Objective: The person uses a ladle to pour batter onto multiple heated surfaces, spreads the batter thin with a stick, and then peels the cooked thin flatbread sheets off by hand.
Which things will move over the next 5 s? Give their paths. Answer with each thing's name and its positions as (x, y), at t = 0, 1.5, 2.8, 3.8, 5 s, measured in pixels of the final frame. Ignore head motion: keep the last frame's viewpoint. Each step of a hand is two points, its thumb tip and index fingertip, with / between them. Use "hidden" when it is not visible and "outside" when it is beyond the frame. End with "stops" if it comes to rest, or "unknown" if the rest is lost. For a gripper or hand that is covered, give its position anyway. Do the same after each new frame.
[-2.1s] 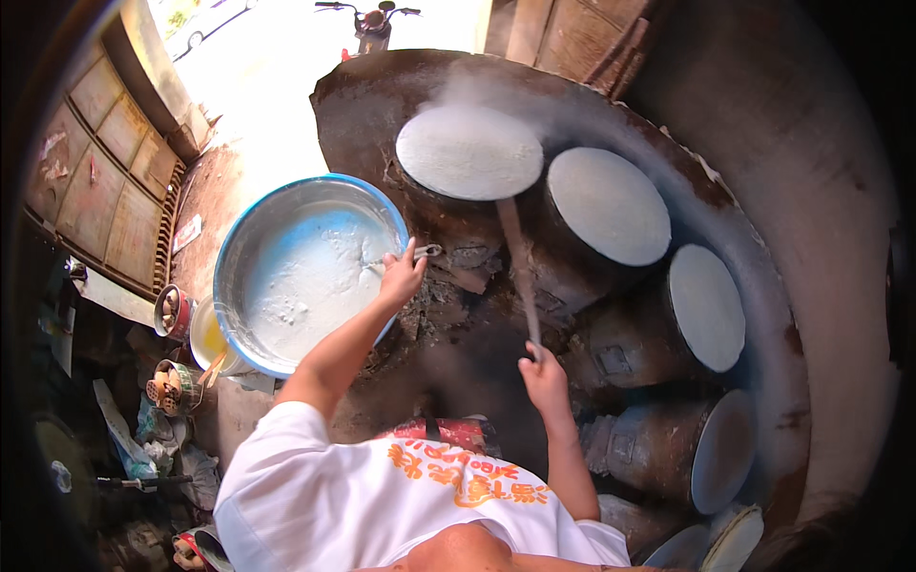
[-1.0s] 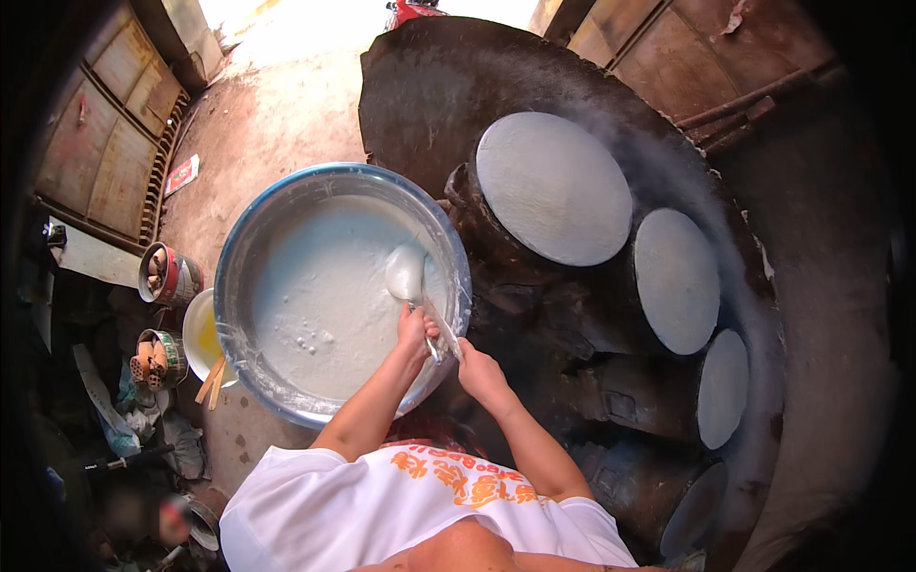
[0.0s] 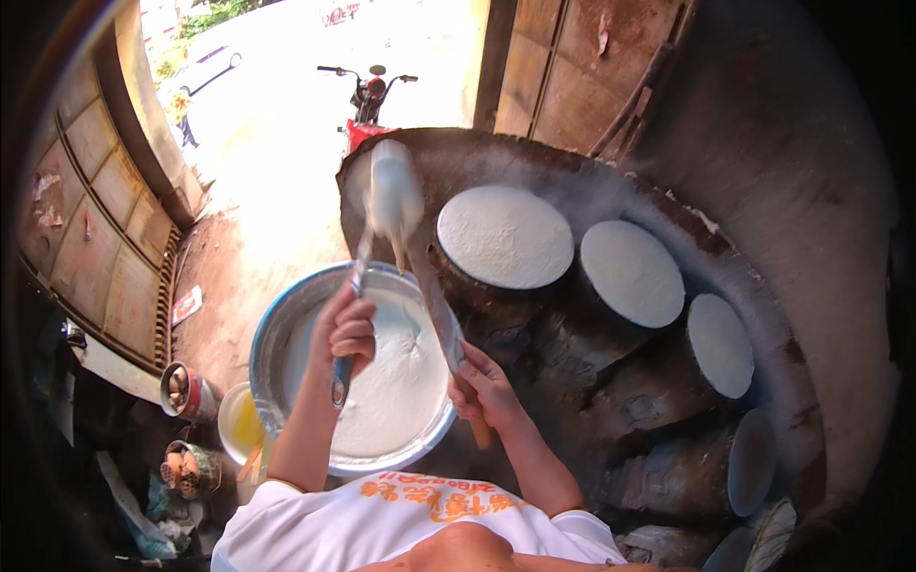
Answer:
metal ladle with blue-trimmed handle: (365, 250) (694, 344) (776, 451) (757, 422) (784, 427)
flat wooden spreading stick: (438, 315) (689, 419) (754, 500) (756, 491) (772, 468)
left hand: (349, 281)/(338, 312) (663, 354)/(678, 352) (772, 453)/(775, 453) (744, 430)/(754, 419) (775, 442)/(776, 428)
right hand: (466, 363)/(452, 339) (666, 463)/(668, 443) (720, 513)/(731, 512) (729, 507)/(739, 501) (754, 497)/(760, 487)

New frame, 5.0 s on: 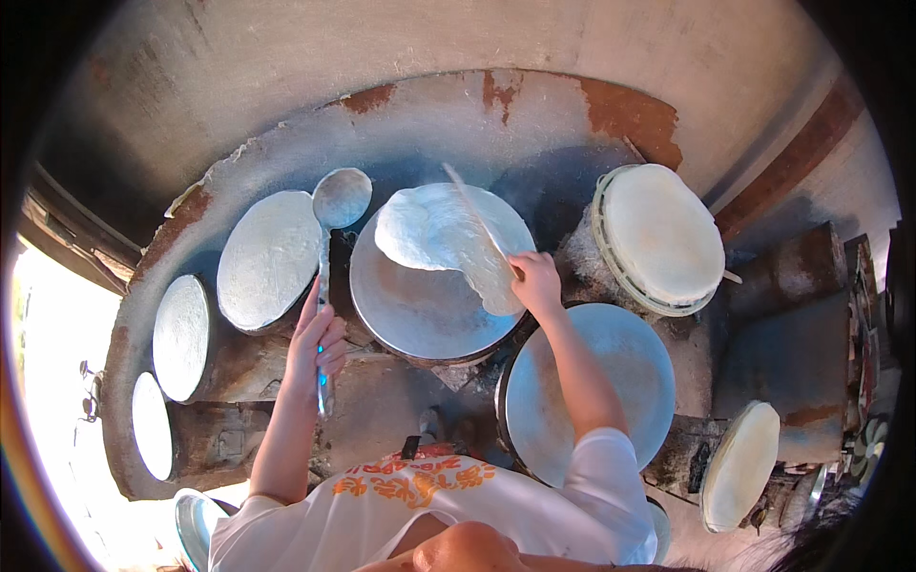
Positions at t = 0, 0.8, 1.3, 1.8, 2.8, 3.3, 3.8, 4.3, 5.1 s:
metal ladle with blue-trimmed handle: (325, 265) (321, 303) (363, 347) (261, 275) (247, 290) (352, 296) (398, 279) (390, 265) (334, 215)
flat wooden spreading stick: (482, 226) (425, 244) (442, 297) (359, 304) (433, 327) (462, 347) (479, 340) (464, 334) (455, 319)
left hand: (322, 313)/(321, 282) (336, 347)/(318, 316) (370, 404)/(357, 366) (253, 311)/(263, 299) (231, 328)/(244, 307) (318, 330)/(345, 299) (369, 290)/(344, 309) (387, 272)/(381, 276) (329, 213)/(305, 227)
right hand: (506, 281)/(498, 263) (487, 280)/(475, 269) (520, 326)/(503, 314) (366, 340)/(373, 329) (415, 390)/(431, 377) (454, 411)/(460, 398) (461, 387)/(477, 372) (458, 394)/(464, 384) (428, 370)/(432, 360)

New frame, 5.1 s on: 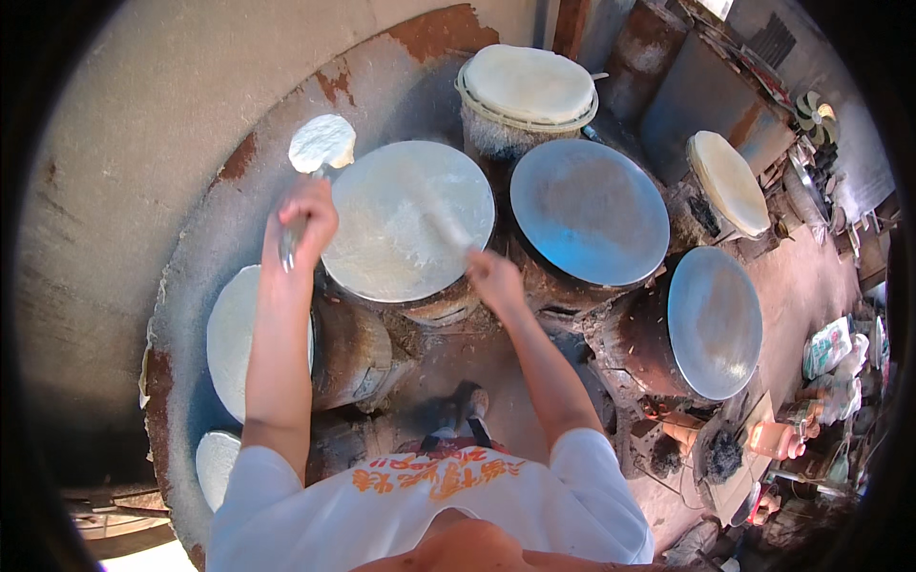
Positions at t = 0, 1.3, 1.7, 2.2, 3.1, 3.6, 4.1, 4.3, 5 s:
metal ladle with blue-trimmed handle: (313, 177) (613, 183) (590, 181) (554, 172) (552, 182) (552, 184) (539, 197) (538, 212) (569, 254)
flat wooden spreading stick: (449, 232) (655, 238) (638, 214) (637, 192) (635, 206) (594, 205) (608, 188) (582, 210) (626, 239)
left hand: (307, 182)/(295, 206) (619, 204)/(607, 187) (590, 203)/(590, 179) (562, 201)/(553, 179) (561, 205)/(547, 189) (561, 211)/(550, 189) (541, 226)/(537, 205) (536, 239)/(537, 223) (578, 276)/(569, 259)
right hand: (465, 288)/(460, 279) (637, 302)/(645, 280) (629, 278)/(631, 258) (640, 257)/(637, 242) (659, 252)/(654, 237) (642, 231)/(633, 221) (640, 210)/(631, 204) (634, 225)/(626, 220) (680, 259)/(668, 248)

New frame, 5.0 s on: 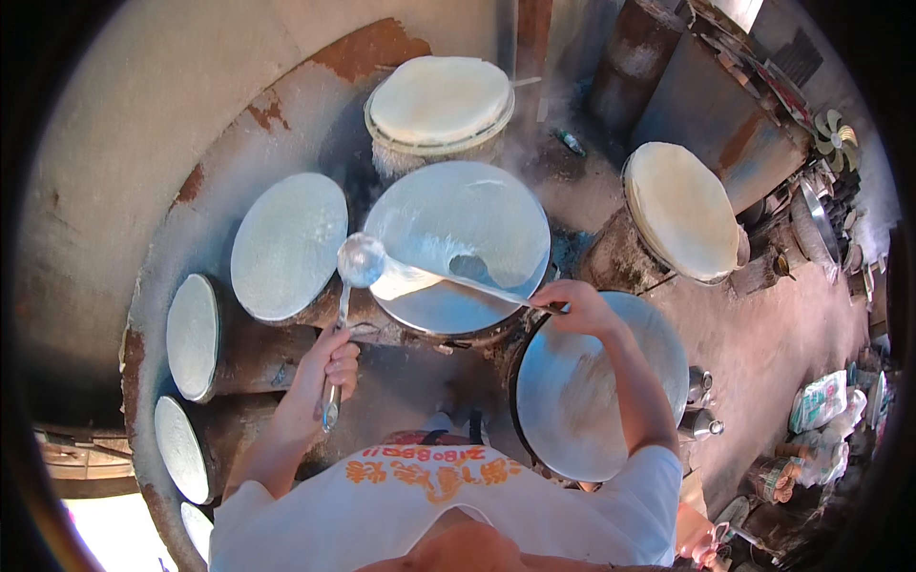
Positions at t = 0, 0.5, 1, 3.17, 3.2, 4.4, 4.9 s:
metal ladle with blue-trimmed handle: (343, 307) (291, 257) (235, 293) (425, 313) (419, 309) (639, 476) (653, 418)
flat wooden spreading stick: (472, 285) (391, 299) (407, 319) (454, 321) (445, 321) (648, 466) (659, 446)
left hand: (345, 330)/(347, 312) (277, 291)/(288, 266) (232, 312)/(234, 296) (427, 315)/(421, 319) (418, 313)/(410, 320) (624, 473)/(603, 488) (650, 424)/(653, 411)
right hand: (551, 313)/(533, 299) (393, 341)/(401, 327) (385, 347)/(397, 339) (463, 366)/(469, 348) (461, 362)/(467, 343) (590, 506)/(607, 493) (586, 485)/(608, 476)

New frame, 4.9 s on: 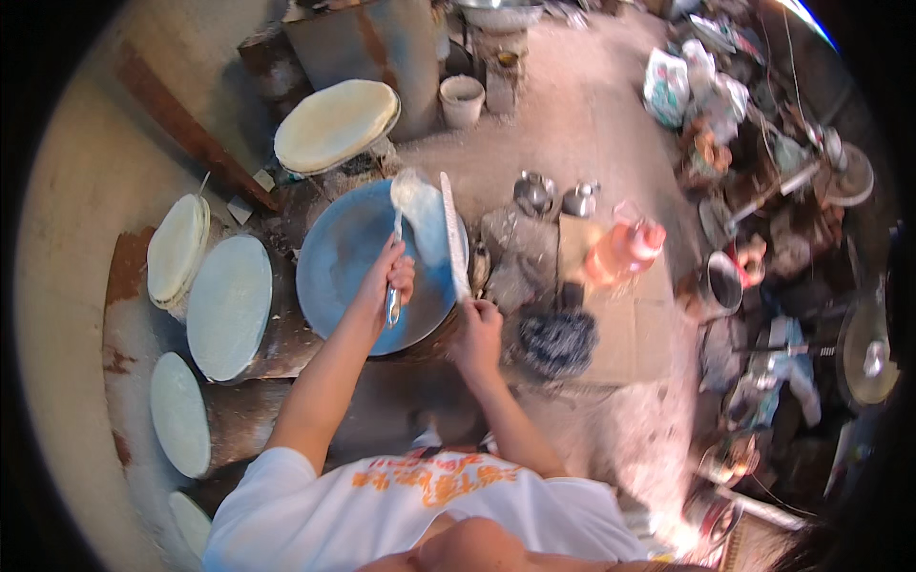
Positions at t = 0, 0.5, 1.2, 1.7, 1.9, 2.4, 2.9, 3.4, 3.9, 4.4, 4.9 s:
metal ladle with blue-trimmed handle: (396, 236) (368, 234) (316, 253) (305, 291) (303, 306) (325, 326) (360, 338) (330, 390) (347, 385) (227, 407) (227, 419)
flat wooden spreading stick: (455, 243) (424, 242) (381, 227) (361, 230) (349, 254) (357, 226) (343, 269) (400, 282) (407, 318) (340, 351) (339, 360)
left hand: (394, 240)/(395, 233) (375, 259)/(370, 234) (326, 288)/(316, 261) (328, 321)/(309, 299) (333, 334)/(309, 315) (358, 371)/(334, 347) (387, 402)/(363, 377) (367, 433)/(342, 410) (374, 435)/(350, 409) (264, 455)/(237, 420) (262, 470)/(241, 434)
right hand: (451, 333)/(454, 307) (438, 322)/(434, 296) (419, 299)/(408, 280) (417, 277)/(403, 267) (422, 276)/(405, 269) (420, 246)/(403, 244) (423, 259)/(408, 261) (467, 260)/(445, 261) (490, 314)/(470, 313) (348, 384)/(351, 372) (370, 406)/(371, 396)

